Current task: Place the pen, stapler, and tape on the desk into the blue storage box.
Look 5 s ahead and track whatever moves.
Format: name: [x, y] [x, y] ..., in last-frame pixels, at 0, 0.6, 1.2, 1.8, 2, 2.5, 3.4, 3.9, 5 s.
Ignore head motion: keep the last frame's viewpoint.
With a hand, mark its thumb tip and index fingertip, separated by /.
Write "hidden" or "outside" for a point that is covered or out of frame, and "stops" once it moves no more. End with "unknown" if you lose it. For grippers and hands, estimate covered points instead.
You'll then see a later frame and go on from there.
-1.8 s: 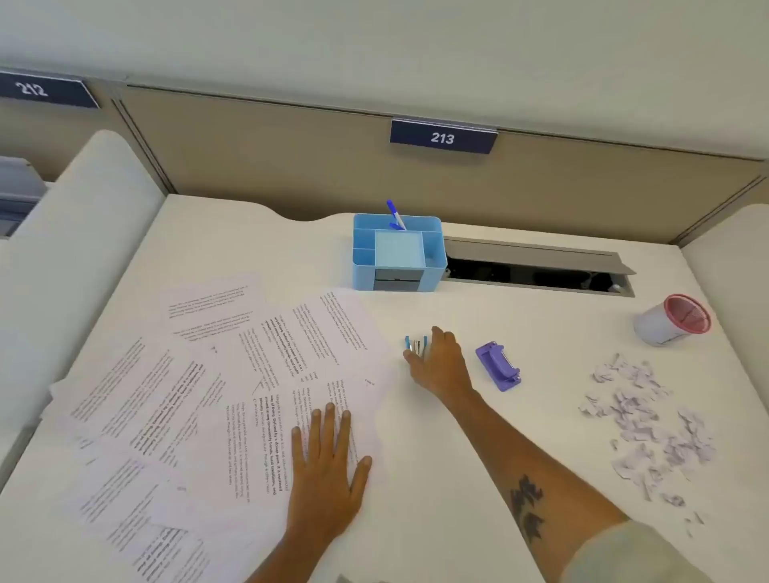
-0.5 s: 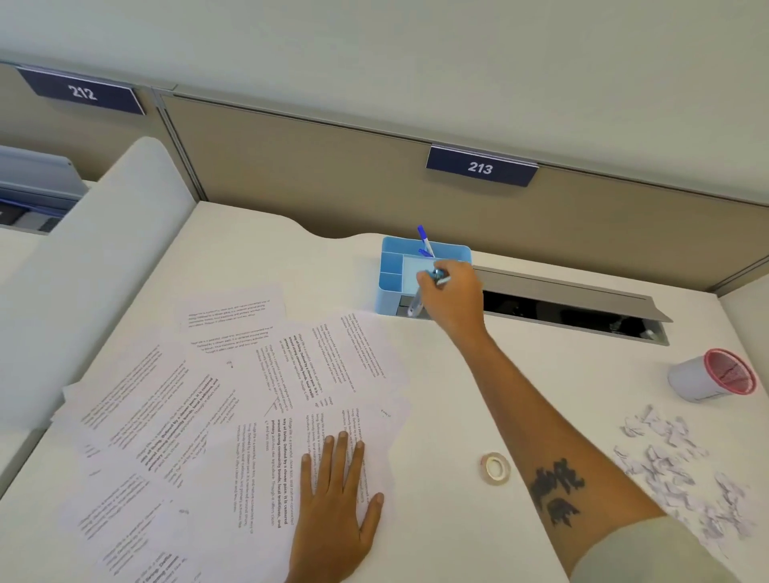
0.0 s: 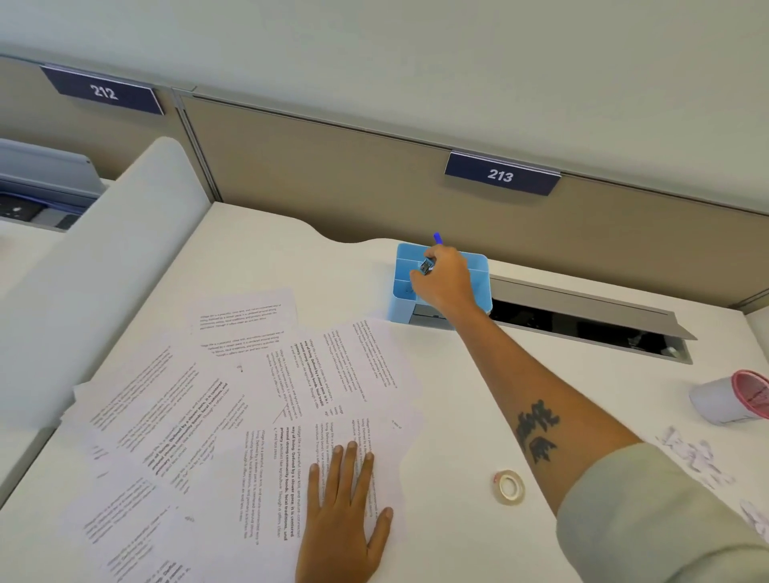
small light blue stapler: [427, 266] [407, 282] [404, 284] [409, 292] stops
purple hole punch: hidden hidden hidden hidden hidden [535, 406] [534, 427] [532, 423] [500, 298]
right hand: [418, 274]/[426, 259] [396, 287]/[408, 274] [396, 290]/[405, 280] [422, 301]/[425, 283] [445, 328]/[449, 310] [525, 405]/[529, 392] [532, 419]/[543, 441] [531, 423]/[549, 439] [505, 283]/[516, 292]

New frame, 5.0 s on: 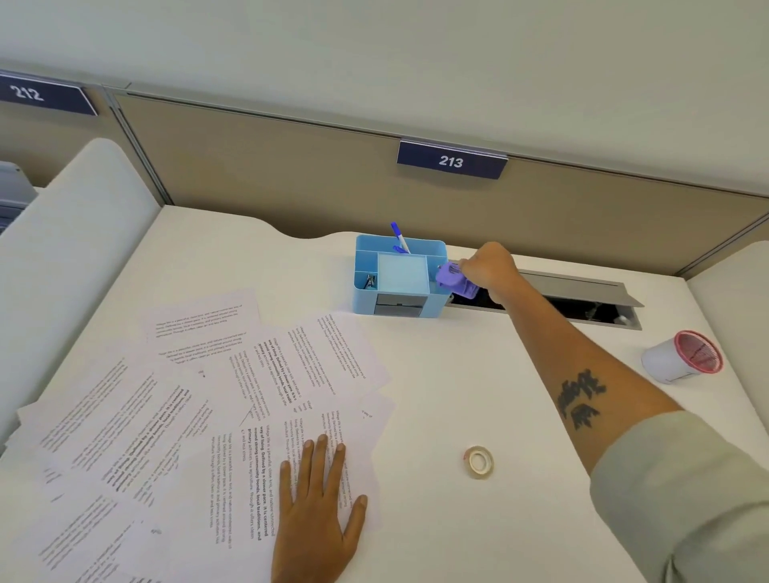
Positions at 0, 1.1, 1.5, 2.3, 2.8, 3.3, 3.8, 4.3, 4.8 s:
purple hole punch: [457, 280] [440, 285] stops
roll of clear tape: [478, 462] [478, 462] [478, 462] [478, 462] [478, 462] [478, 462] [466, 419] [431, 302] [410, 275]
right hand: [461, 266]/[472, 273] [432, 274]/[437, 269] [433, 274]/[436, 269] [461, 288]/[465, 275] [468, 414]/[473, 394] [465, 478]/[471, 441] [454, 429]/[460, 400] [420, 311]/[433, 286] [400, 282]/[413, 260]

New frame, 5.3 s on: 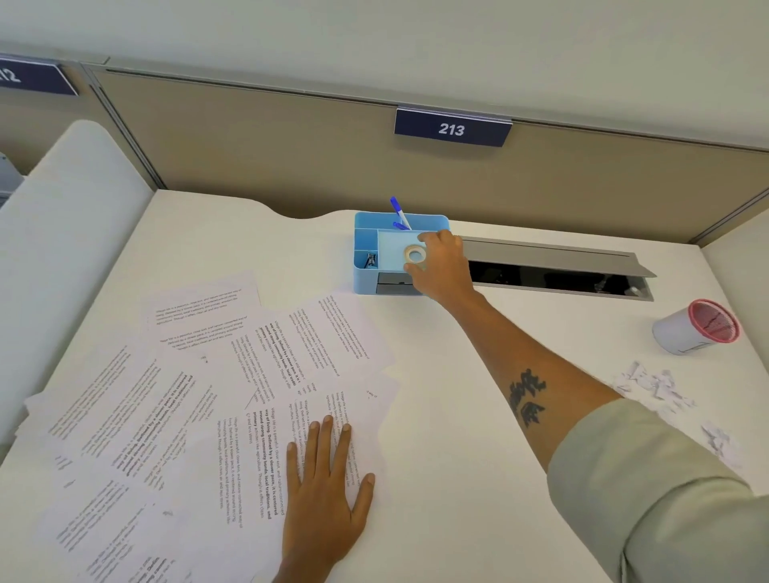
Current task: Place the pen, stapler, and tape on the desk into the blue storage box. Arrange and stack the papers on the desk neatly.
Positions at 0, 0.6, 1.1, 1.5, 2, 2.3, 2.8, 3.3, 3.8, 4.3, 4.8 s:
stack of printed papers: [269, 464] [269, 464] [269, 464] [269, 464] [269, 464] [269, 464] [269, 464] [269, 464] [276, 464] [280, 453] [300, 440]
left hand: [368, 476]/[343, 427] [366, 478]/[343, 430] [368, 498]/[332, 442] [331, 545]/[278, 483] [275, 521]/[234, 461] [279, 479]/[253, 429] [311, 435]/[289, 383] [316, 425]/[293, 374] [310, 427]/[294, 405] [281, 412]/[276, 394] [265, 411]/[261, 371]
right hand: [407, 268]/[422, 242] [414, 364]/[430, 326] [414, 449]/[427, 403] [375, 490]/[384, 434] [329, 501]/[352, 439] [323, 504]/[348, 443] [322, 505]/[348, 441] [320, 506]/[349, 439] [319, 507]/[351, 439] [349, 465]/[409, 430] [337, 438]/[355, 420]

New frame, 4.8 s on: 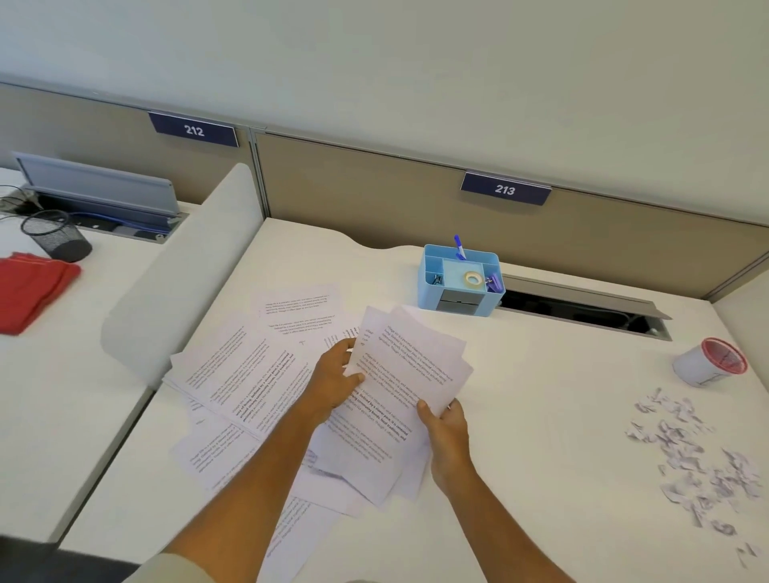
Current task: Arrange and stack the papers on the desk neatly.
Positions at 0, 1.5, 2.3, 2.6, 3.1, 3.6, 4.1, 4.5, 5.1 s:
stack of printed papers: [390, 399] [400, 350] [349, 370] [302, 374] [265, 388] [267, 383] [267, 377] [266, 376] [266, 391]
printed paper sheet: [244, 374] [244, 374] [244, 374] [244, 374] [192, 371] [201, 363] [198, 352] [187, 356] hidden
left hand: [364, 375]/[362, 346] [363, 350]/[353, 330] [304, 365]/[293, 351] [244, 379]/[237, 371] [219, 386]/[187, 389] [230, 367]/[194, 380] [247, 364]/[242, 357] [210, 371]/[217, 362] [229, 378]/[221, 367]
right hand: [418, 402]/[430, 393] [426, 363]/[433, 350] [382, 356]/[382, 346] [336, 352]/[338, 343] [300, 364]/[300, 356] [300, 366]/[302, 354] [300, 364]/[302, 356] [303, 353]/[301, 347] [303, 358]/[301, 349]

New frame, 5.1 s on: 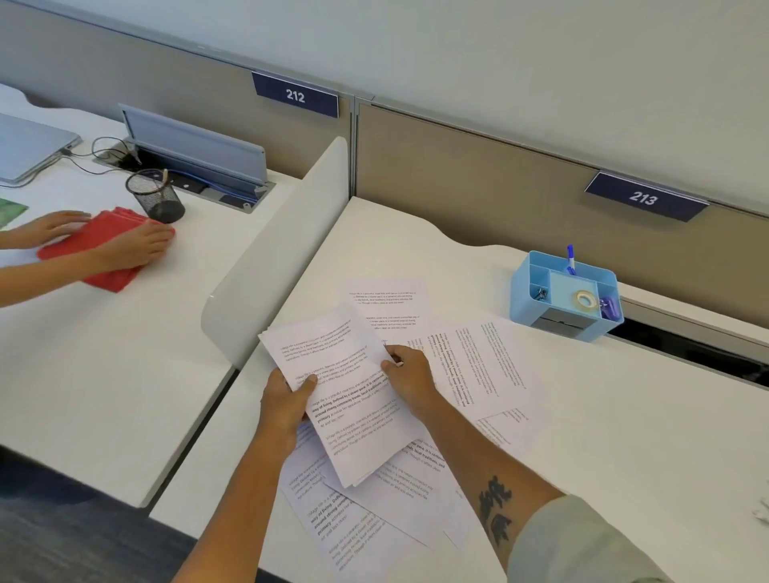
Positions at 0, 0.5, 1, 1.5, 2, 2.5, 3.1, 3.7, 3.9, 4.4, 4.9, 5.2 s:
stack of printed papers: [347, 392] [350, 406] [426, 393] [542, 424] [543, 425] [521, 431] [494, 405] [487, 399] [489, 398] [485, 406] [518, 423] [545, 425]
printed paper sheet: [469, 362] [469, 362] [469, 362] [469, 362] [469, 362] [469, 362] [471, 337] [478, 336] [491, 330] hidden hidden hidden
left hand: [316, 377]/[307, 361] [324, 376]/[313, 349] [397, 375]/[386, 350] [499, 421]/[491, 397] [494, 421]/[490, 399] [470, 385]/[458, 364] [454, 354]/[443, 323] [469, 352]/[451, 331] [482, 355]/[457, 344] [463, 375]/[459, 357] [484, 400]/[485, 382] [489, 421]/[497, 400]
right hand: [387, 363]/[385, 352] [382, 372]/[385, 360] [470, 391]/[477, 379] [561, 440]/[572, 421] [569, 443]/[572, 426] [560, 454]/[563, 446] [512, 429]/[520, 417] [506, 424]/[515, 410] [505, 426]/[514, 410] [508, 429]/[512, 413] [548, 439]/[561, 433] [577, 447]/[581, 431]

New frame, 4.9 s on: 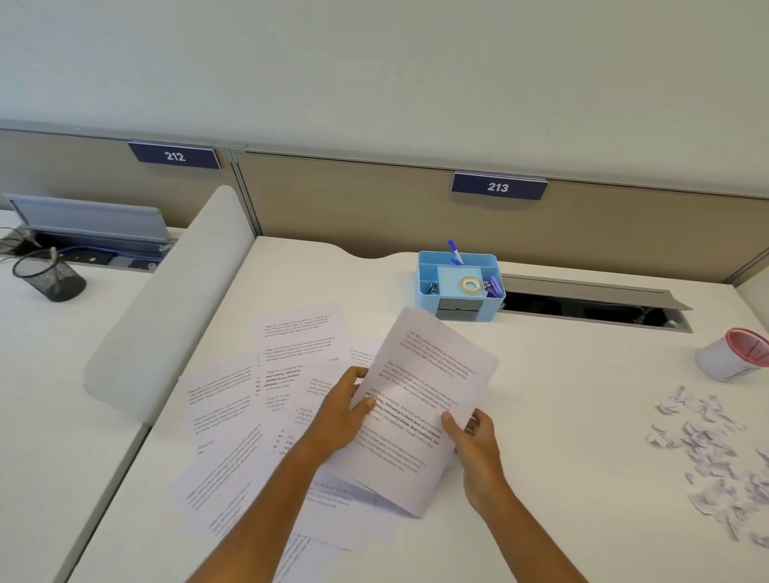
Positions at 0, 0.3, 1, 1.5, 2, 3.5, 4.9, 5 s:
stack of printed papers: [413, 408] [432, 403] [437, 403] [423, 431] [425, 428] [447, 436] [431, 439] [439, 422]
printed paper sheet: [318, 457] [318, 457] [318, 457] [318, 457] [333, 450] [314, 444] hidden hidden
left hand: [375, 394]/[375, 377] [382, 412]/[387, 391] [394, 415]/[387, 389] [355, 408]/[343, 394] [340, 422]/[288, 385] [279, 406]/[267, 390] [382, 421]/[380, 406] [387, 416]/[386, 398]
right hand: [443, 415]/[459, 408] [461, 415]/[465, 400] [465, 420]/[469, 402] [458, 426]/[458, 416] [459, 425]/[459, 418] [481, 436]/[482, 424] [468, 444]/[470, 424] [475, 436]/[477, 416]

